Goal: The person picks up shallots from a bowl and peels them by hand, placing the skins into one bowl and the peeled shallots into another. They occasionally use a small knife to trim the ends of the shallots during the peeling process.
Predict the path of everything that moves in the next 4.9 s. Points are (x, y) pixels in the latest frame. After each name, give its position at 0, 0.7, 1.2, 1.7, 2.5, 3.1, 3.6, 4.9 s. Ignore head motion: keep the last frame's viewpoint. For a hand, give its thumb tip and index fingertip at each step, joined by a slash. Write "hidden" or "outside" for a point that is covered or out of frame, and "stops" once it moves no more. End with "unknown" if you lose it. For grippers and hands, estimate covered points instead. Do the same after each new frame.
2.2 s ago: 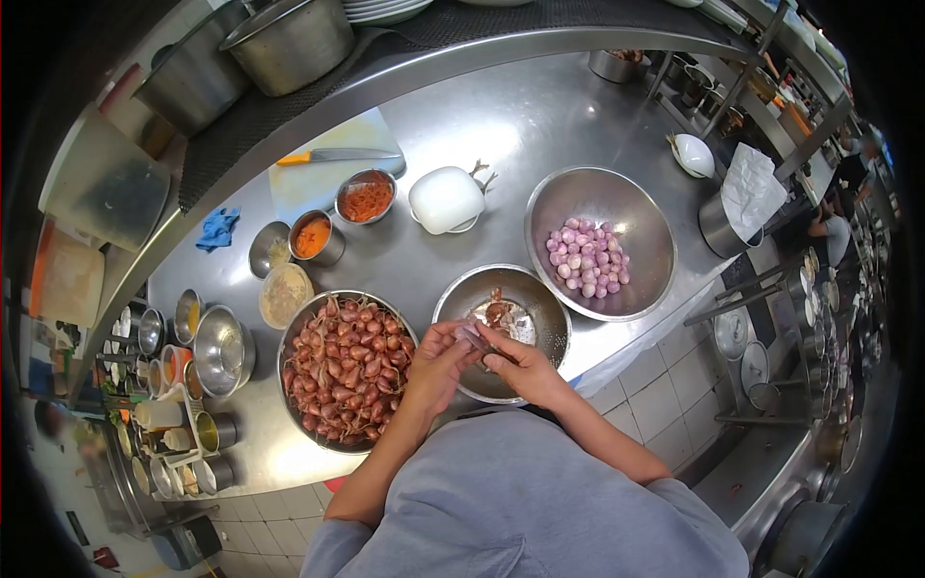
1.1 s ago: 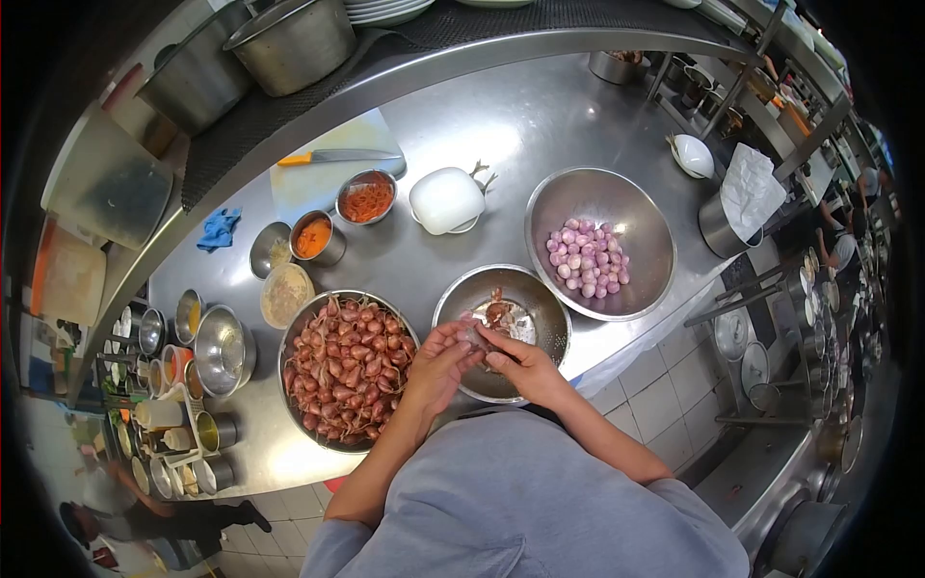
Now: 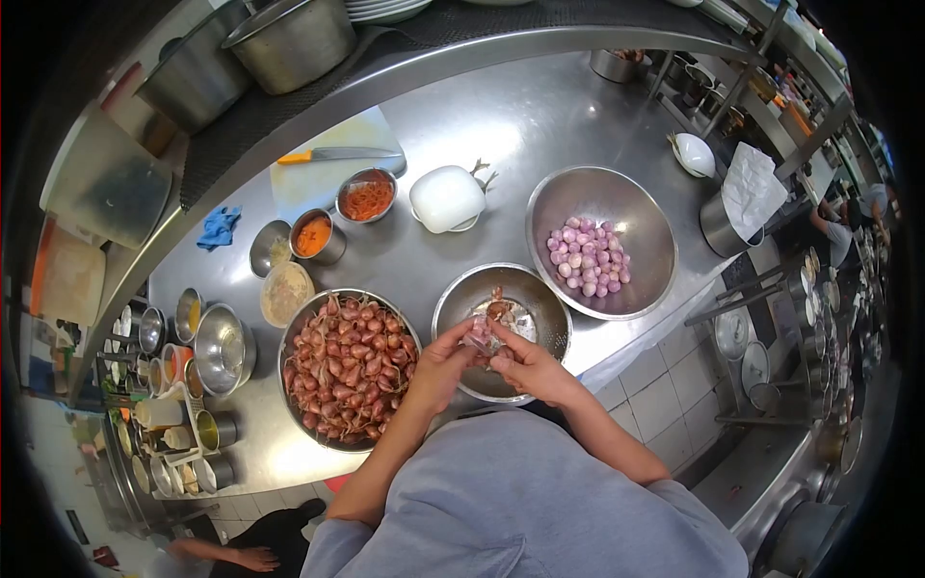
small paring knife with orange-brown handle: (494, 341) (491, 344) (496, 341) (491, 341) (494, 341) (524, 357) (549, 352) (502, 377)
purple shallot: (477, 331) (476, 338) (467, 332) (474, 337) (473, 341) (559, 274) hidden hidden
left hand: (474, 344)/(476, 319) (476, 342)/(477, 328) (461, 330)/(466, 319) (464, 334)/(470, 324) (466, 337)/(473, 323) (557, 283)/(553, 266) (412, 352)/(411, 341) (354, 340)/(349, 326)
right hand: (494, 358)/(490, 322) (497, 349)/(484, 338) (499, 348)/(490, 321) (494, 347)/(483, 319) (498, 345)/(489, 316) (517, 363)/(517, 338) (542, 355)/(535, 330) (491, 378)/(490, 354)

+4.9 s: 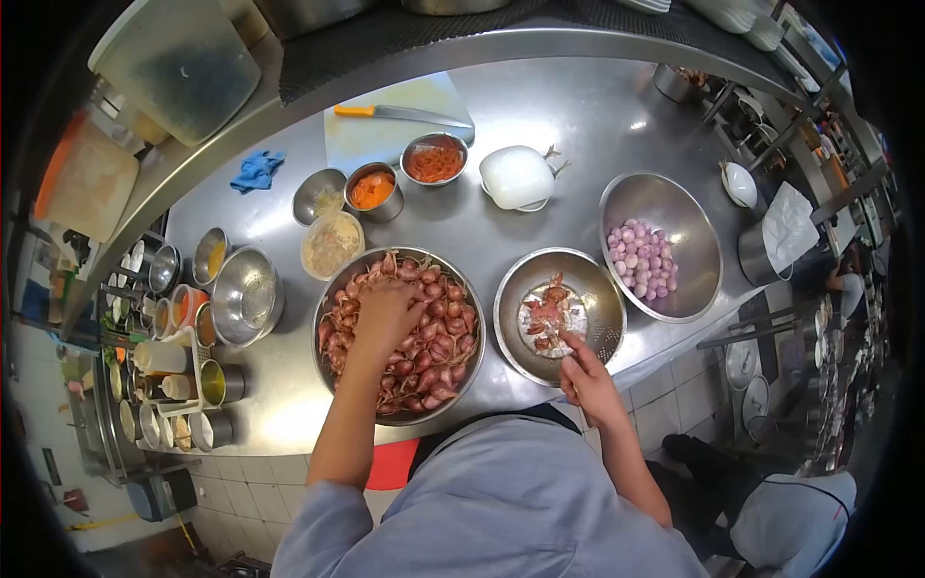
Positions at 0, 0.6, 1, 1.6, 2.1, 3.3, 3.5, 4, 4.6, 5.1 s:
small paring knife with orange-brown handle: (572, 358) (577, 340) (570, 352) (565, 350) (577, 363) (561, 349) (561, 346) (584, 366) (565, 336) (563, 354)
small reddish shallot: hidden (401, 291) (553, 338) (554, 340) (556, 336) (550, 337) (551, 335) (563, 339) (540, 331) (554, 343)
left hand: (421, 301)/(416, 285) (416, 288)/(412, 268) (539, 344)/(542, 326) (554, 353)/(555, 339) (549, 335)/(559, 324) (546, 341)/(551, 320) (550, 345)/(553, 323) (558, 340)/(567, 321) (531, 334)/(537, 321) (548, 342)/(558, 331)
right hand: (564, 358)/(561, 334) (568, 351)/(571, 317) (560, 362)/(562, 328) (565, 355)/(569, 336) (580, 337)/(575, 340) (561, 355)/(565, 327) (562, 352)/(564, 334) (588, 339)/(581, 342) (561, 343)/(563, 314) (556, 362)/(567, 323)

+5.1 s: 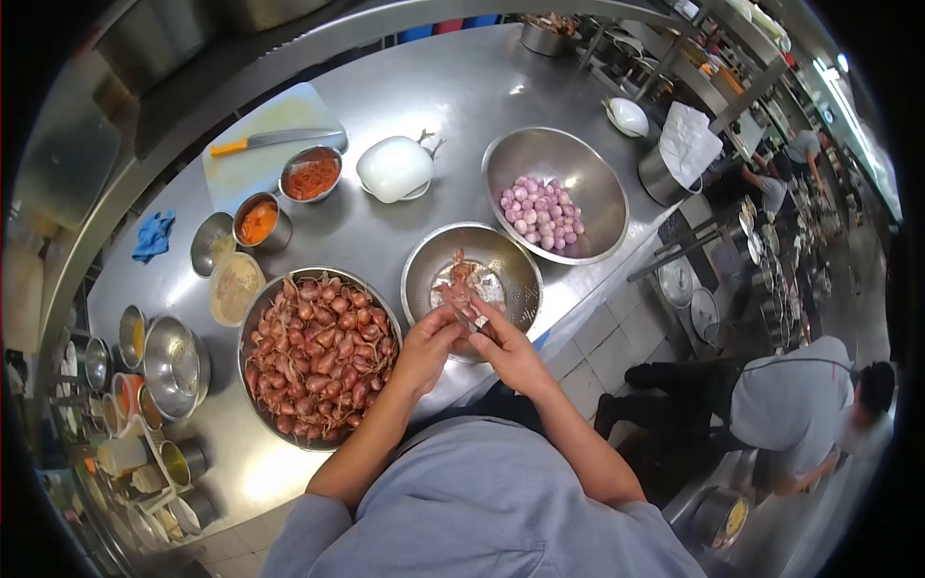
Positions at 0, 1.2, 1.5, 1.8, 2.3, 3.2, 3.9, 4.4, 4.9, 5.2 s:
small paring knife with orange-brown handle: (478, 327) (483, 324) (480, 324) (492, 324) (481, 324) (478, 327) (507, 343) (494, 330) (505, 345) (507, 327)
right hand: (474, 337)/(473, 295) (486, 321)/(476, 299) (483, 322)/(473, 300) (490, 315)/(484, 291) (478, 334)/(477, 291) (476, 335)/(472, 298) (496, 318)/(490, 294) (489, 330)/(479, 309) (495, 315)/(484, 301) (494, 320)/(495, 297)

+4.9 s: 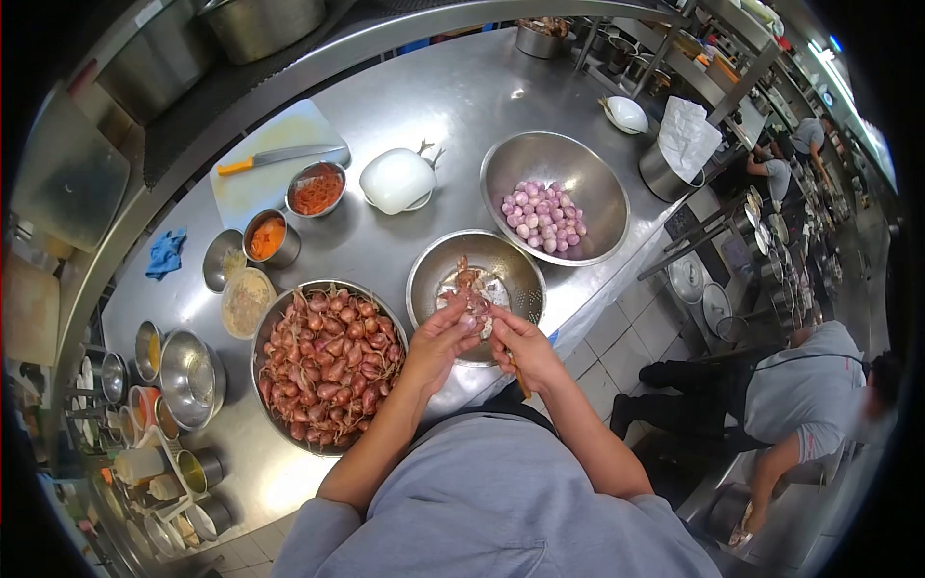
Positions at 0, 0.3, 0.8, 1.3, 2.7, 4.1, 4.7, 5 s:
small paring knife with orange-brown handle: (507, 348) (508, 330) (482, 334) (484, 333) (486, 331) (485, 330) (492, 325) (479, 329)
right hand: (496, 320)/(486, 306) (495, 324)/(496, 302) (480, 341)/(475, 312) (481, 339)/(479, 307) (483, 335)/(477, 307) (481, 333)/(473, 309) (485, 325)/(482, 296) (478, 339)/(472, 309)

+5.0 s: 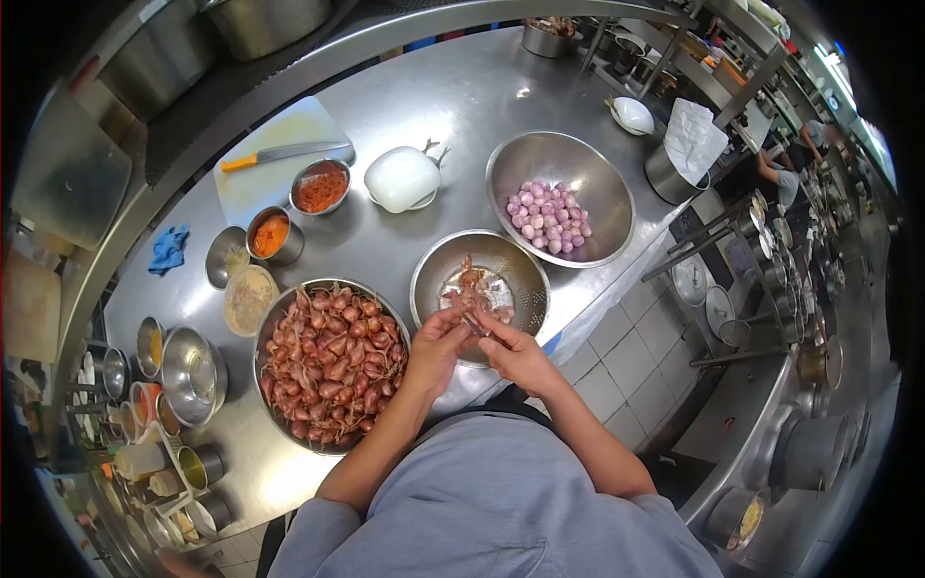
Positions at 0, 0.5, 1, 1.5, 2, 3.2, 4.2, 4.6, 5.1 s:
small paring knife with orange-brown handle: (483, 331) (498, 330) (485, 333) (498, 331) (485, 334) (485, 332) (487, 333) (519, 353) (533, 350)
left hand: (465, 320)/(466, 307) (462, 320)/(468, 304) (468, 323)/(466, 310) (468, 322)/(471, 309) (468, 324)/(466, 310) (467, 325)/(469, 307) (456, 322)/(465, 303) (459, 309)/(458, 297) (530, 184)/(519, 155)
right hand: (481, 341)/(476, 310) (494, 326)/(487, 303) (482, 341)/(476, 312) (494, 328)/(488, 305) (485, 343)/(477, 314) (482, 341)/(476, 311) (485, 334)/(478, 307) (516, 314)/(502, 315) (521, 332)/(508, 319)

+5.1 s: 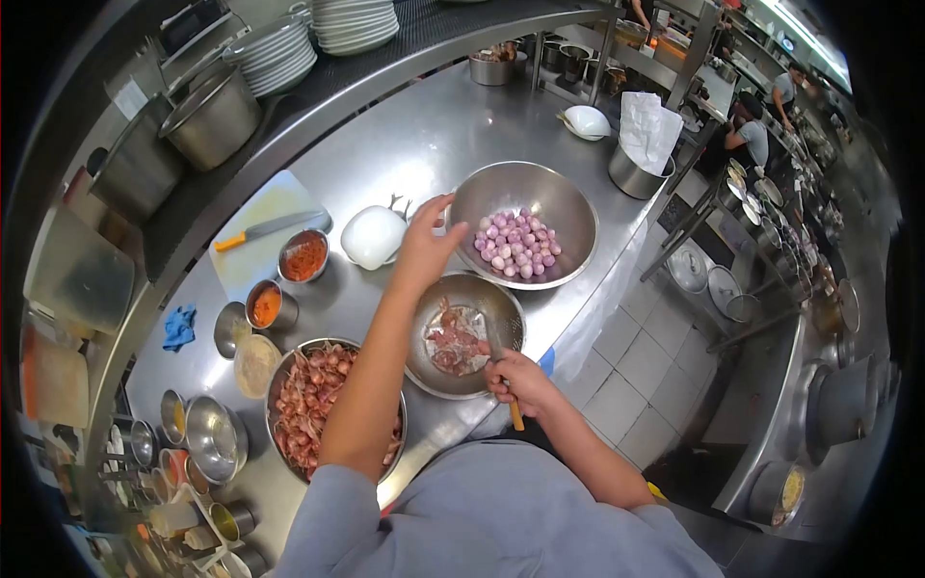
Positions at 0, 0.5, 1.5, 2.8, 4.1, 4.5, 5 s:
small paring knife with orange-brown handle: (504, 374) (476, 341) (482, 359) (460, 360) (478, 378) (484, 381) (460, 370)
reddish-brown shallot: hidden hidden (319, 368) (443, 358) stops
left hand: (465, 225)/(452, 199) (292, 385)/(287, 377) (326, 371)/(320, 352) (439, 361)/(437, 345) (440, 362)/(438, 340) (440, 360)/(440, 341) (435, 356)/(435, 341)
right hand: (489, 360)/(478, 350) (459, 357)/(467, 352) (477, 365)/(474, 348) (453, 372)/(442, 350) (470, 345)/(460, 349) (463, 349)/(462, 331) (452, 377)/(449, 344)

